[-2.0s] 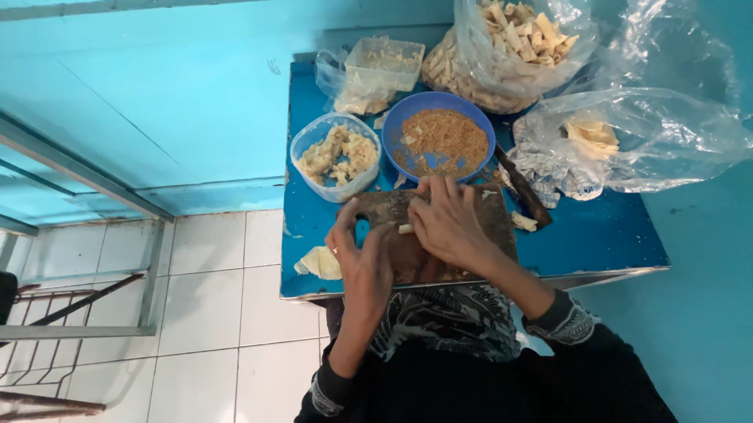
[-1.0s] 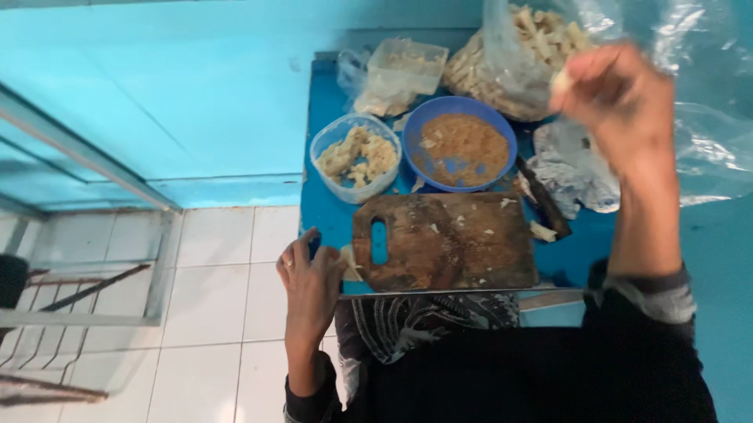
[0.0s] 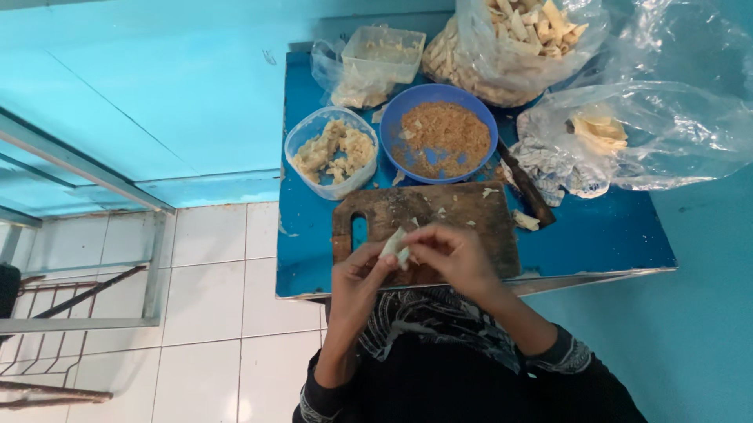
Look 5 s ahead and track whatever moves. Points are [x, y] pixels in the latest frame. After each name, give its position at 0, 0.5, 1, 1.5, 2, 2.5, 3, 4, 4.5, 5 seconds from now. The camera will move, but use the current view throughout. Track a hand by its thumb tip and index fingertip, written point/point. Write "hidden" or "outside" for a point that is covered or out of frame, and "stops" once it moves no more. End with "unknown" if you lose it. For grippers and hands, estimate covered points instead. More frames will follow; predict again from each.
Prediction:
pale pastry wrapper: [395, 247] [396, 241] [359, 253] [412, 260] [412, 250] [429, 246] [433, 246] [424, 250] [416, 249] [411, 250]
left hand: [391, 255]/[397, 243] [392, 255]/[397, 247] [339, 259]/[342, 243] [401, 267]/[397, 255] [403, 275]/[404, 252] [419, 276]/[418, 252] [425, 276]/[422, 253] [410, 280]/[411, 254] [400, 281]/[400, 257] [384, 267]/[382, 249]
right hand: [414, 249]/[407, 236] [412, 262]/[409, 245] [424, 249]/[417, 247] [422, 258]/[417, 230] [423, 254]/[416, 224] [381, 186]/[370, 180] [388, 186]/[383, 177] [442, 231]/[407, 236] [493, 151]/[468, 130] [478, 149]/[465, 124]

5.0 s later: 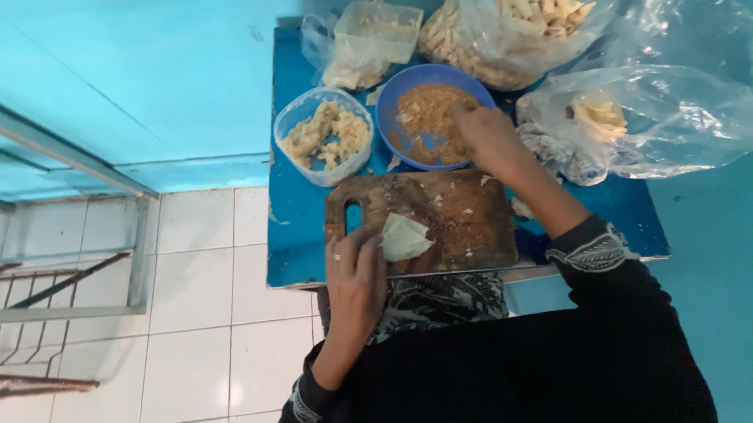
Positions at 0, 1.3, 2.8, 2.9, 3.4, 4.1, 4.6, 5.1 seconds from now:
pale pastry wrapper: [405, 237] [410, 237] [407, 228] [406, 228] [407, 227] [403, 224] [399, 222] [420, 196]
left hand: [377, 255]/[376, 236] [401, 250]/[397, 236] [399, 250]/[395, 244] [398, 246]/[391, 243] [400, 247]/[399, 242] [398, 243]/[399, 234] [391, 234]/[381, 205] [386, 231]/[375, 217]
right hand: [473, 134]/[460, 108] [440, 252]/[436, 238] [419, 248]/[419, 239] [417, 242]/[423, 237] [415, 253]/[417, 243] [413, 237]/[416, 231] [407, 212]/[413, 204] [429, 202]/[428, 190]

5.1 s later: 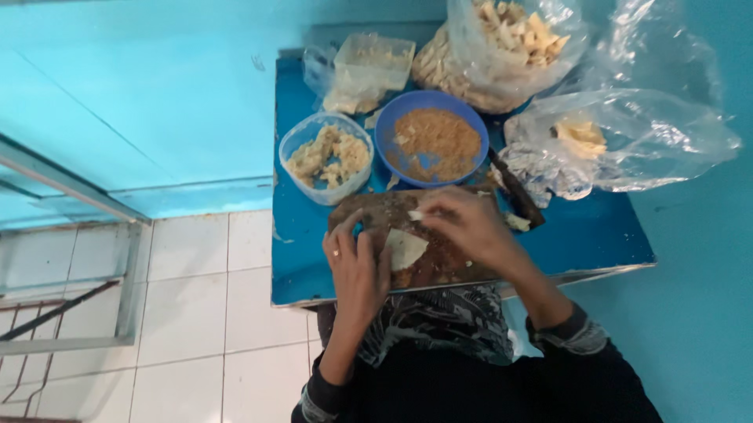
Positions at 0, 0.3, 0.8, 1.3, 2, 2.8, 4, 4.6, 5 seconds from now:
pale pastry wrapper: [416, 215] [526, 29] hidden hidden hidden hidden hidden hidden hidden
left hand: [385, 249]/[373, 236] [378, 250]/[375, 246] [370, 269]/[361, 258] [373, 268]/[362, 260] [375, 262]/[370, 254] [394, 257]/[388, 244] [391, 252]/[380, 250] [387, 259]/[382, 252] [388, 260]/[384, 251]
right hand: [425, 221]/[424, 209] [534, 44]/[536, 29] [525, 189]/[514, 175] [438, 162]/[426, 136] [415, 220]/[419, 199] [412, 254]/[417, 240] [402, 250]/[408, 241] [404, 258]/[409, 250] [401, 262]/[405, 255]

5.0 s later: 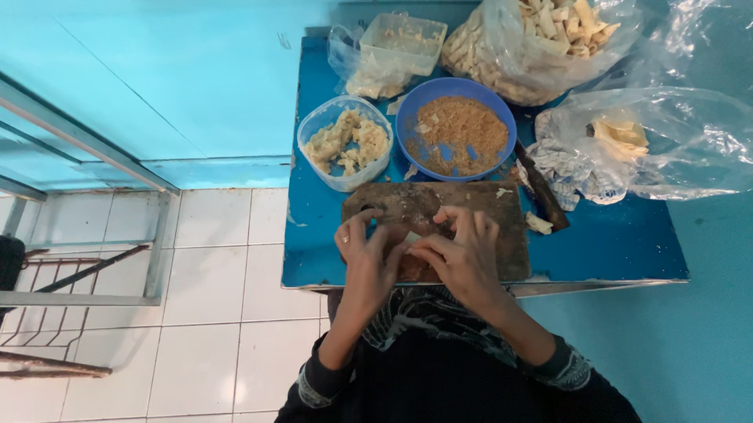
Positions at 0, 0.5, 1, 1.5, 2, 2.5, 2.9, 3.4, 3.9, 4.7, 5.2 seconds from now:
pale pastry wrapper: [412, 239] [404, 238] [402, 229] outside [484, 80] hidden hidden hidden hidden hidden hidden
clear plastic bag of rolled pastries: [539, 45] [539, 45] [539, 45] [539, 45] [539, 45] [539, 45] [533, 8] outside [531, 23] [540, 23] [542, 26]
left hand: [402, 248]/[398, 239] [394, 235]/[392, 219] [371, 238]/[367, 222] [341, 232]/[335, 218] [378, 200]/[371, 170] [449, 94]/[432, 98] outside outside [472, 10]/[445, 29] [480, 93]/[490, 78] [489, 81]/[496, 69]
right hand: [415, 252]/[420, 245] [411, 233]/[416, 226] [413, 239]/[410, 223] [537, 16]/[543, 9] [498, 79]/[483, 75] outside outside/[582, 4] outside outside/[592, 18] outside outside

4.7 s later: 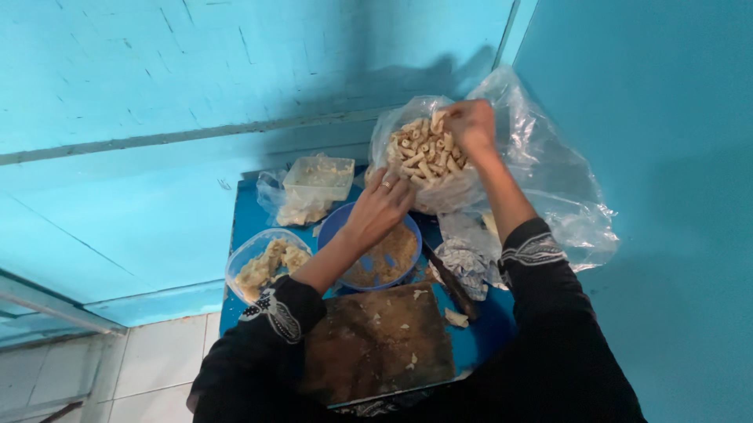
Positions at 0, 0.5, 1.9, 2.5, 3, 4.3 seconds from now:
clear plastic bag of rolled pastries: [425, 155] [428, 156] [426, 171] stops
yellowish triangular pastry wrapper: [439, 120] [483, 122] [455, 299] [458, 287] [420, 321] [409, 321]
left hand: [401, 204]/[407, 192] [407, 194]/[411, 184] [338, 364]/[332, 358] [338, 366]/[334, 357] [342, 366]/[336, 358] [354, 376]/[346, 369]
right hand: [437, 113]/[437, 104] [483, 92]/[458, 103] [438, 313]/[434, 287] [475, 304]/[450, 275] [451, 329]/[414, 297] [366, 375]/[369, 366]

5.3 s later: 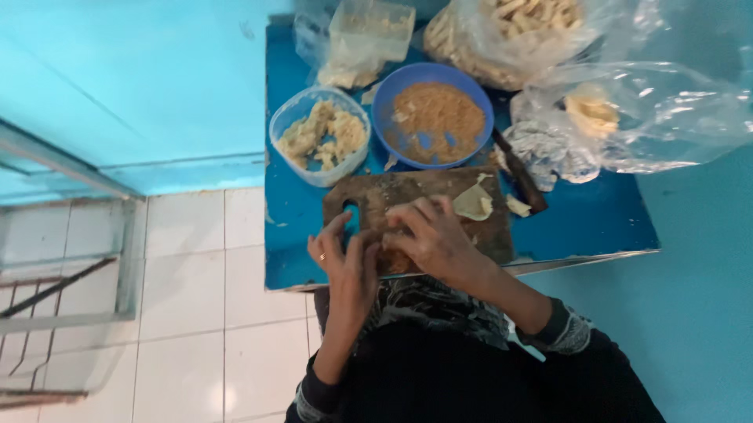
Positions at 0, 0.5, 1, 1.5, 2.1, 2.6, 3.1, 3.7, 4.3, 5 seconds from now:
small pastry wrapper scrap: [505, 75] outside hidden hidden hidden hidden hidden hidden hidden hidden
yellowish triangular pastry wrapper: [473, 203] [473, 203] [473, 203] [457, 198] [397, 236] [396, 237] [396, 237] [396, 237] [396, 237] [401, 212]
left hand: [373, 246]/[371, 234] [369, 245]/[363, 235] [352, 253]/[346, 243] [384, 248]/[378, 245] [379, 250]/[371, 238] [381, 255]/[367, 240] [381, 246]/[371, 236] [379, 253]/[370, 239] [348, 256]/[342, 247] [393, 221]/[386, 215]
right hand: [391, 243]/[389, 238] outside [482, 194]/[484, 173] [466, 183]/[467, 165] [421, 225]/[414, 209] [377, 134]/[368, 135] [371, 136]/[376, 138] [446, 210]/[434, 201] outside [579, 46]/outside

